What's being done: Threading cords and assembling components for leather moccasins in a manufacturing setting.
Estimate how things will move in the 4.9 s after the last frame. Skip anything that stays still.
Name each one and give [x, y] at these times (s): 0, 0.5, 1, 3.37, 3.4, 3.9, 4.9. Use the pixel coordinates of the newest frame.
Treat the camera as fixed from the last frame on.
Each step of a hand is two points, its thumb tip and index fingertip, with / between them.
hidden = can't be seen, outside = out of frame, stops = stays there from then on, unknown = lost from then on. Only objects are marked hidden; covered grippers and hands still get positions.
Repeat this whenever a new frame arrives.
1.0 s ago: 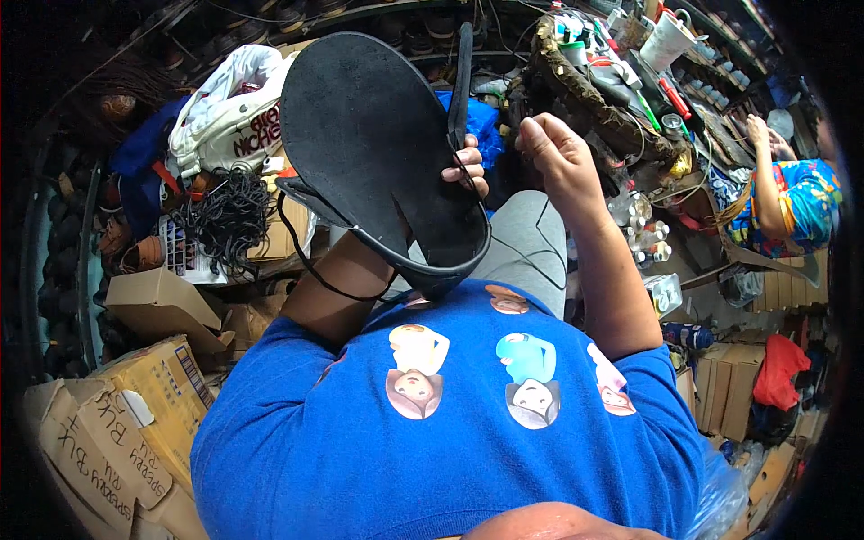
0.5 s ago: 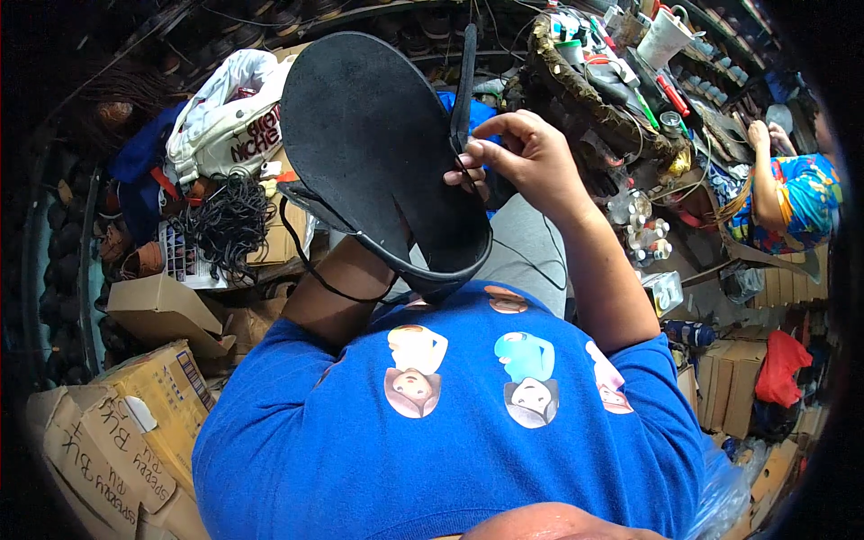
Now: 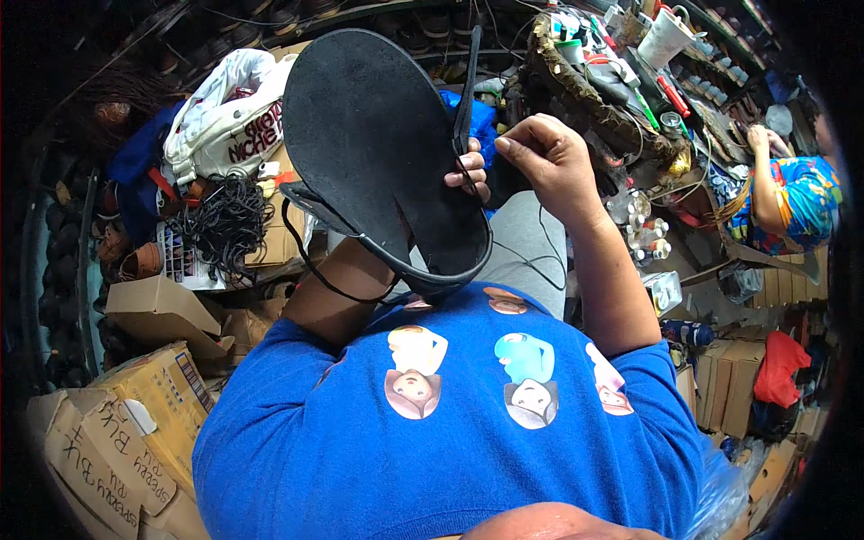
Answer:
black leather moccasin upper: [383, 159] [377, 165] [383, 158] [509, 192] [510, 192] [516, 197] [499, 211]
black cord with lacing needle: [520, 255] [517, 254] [518, 252] [537, 259] [537, 259] [536, 263] [542, 272]
left hand: [444, 136]/[469, 147] [441, 134]/[461, 144] [430, 132]/[473, 147] [512, 145]/[514, 144] [513, 145]/[515, 145] [519, 155]/[519, 150] [506, 138]/[510, 139]
right hand: [501, 145]/[510, 148] [510, 147]/[517, 149] [495, 147]/[481, 132] [550, 181]/[538, 159] [550, 181]/[537, 158] [558, 173]/[543, 155] [490, 177]/[483, 169]

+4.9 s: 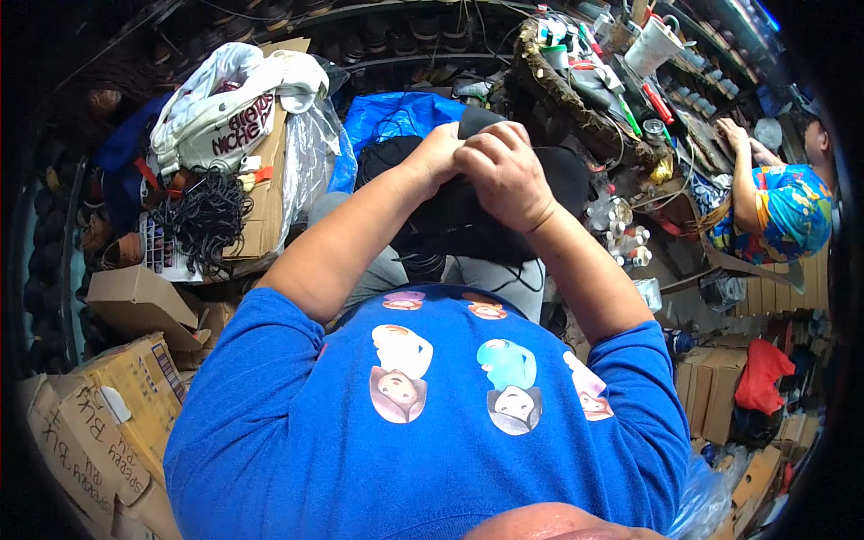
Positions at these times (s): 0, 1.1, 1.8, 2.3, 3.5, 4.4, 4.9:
black leather moccasin upper: [473, 209] [508, 185] [532, 202] [536, 227] [510, 246] [359, 178] [405, 179]
black cord with lacing needle: [513, 270] [522, 214] [536, 249] hidden [538, 226] [511, 190] [496, 272]
left hand: [484, 139]/[488, 140] [509, 173]/[511, 159] [511, 204]/[528, 192] [510, 242]/[529, 238] [500, 244]/[524, 234] [363, 105]/[395, 115] [460, 165]/[484, 194]
right hand: [464, 175]/[456, 166] [537, 191]/[531, 184] [537, 212]/[533, 209] [537, 254]/[540, 238] [551, 210]/[546, 213] [649, 265]/[645, 259] [498, 185]/[494, 171]

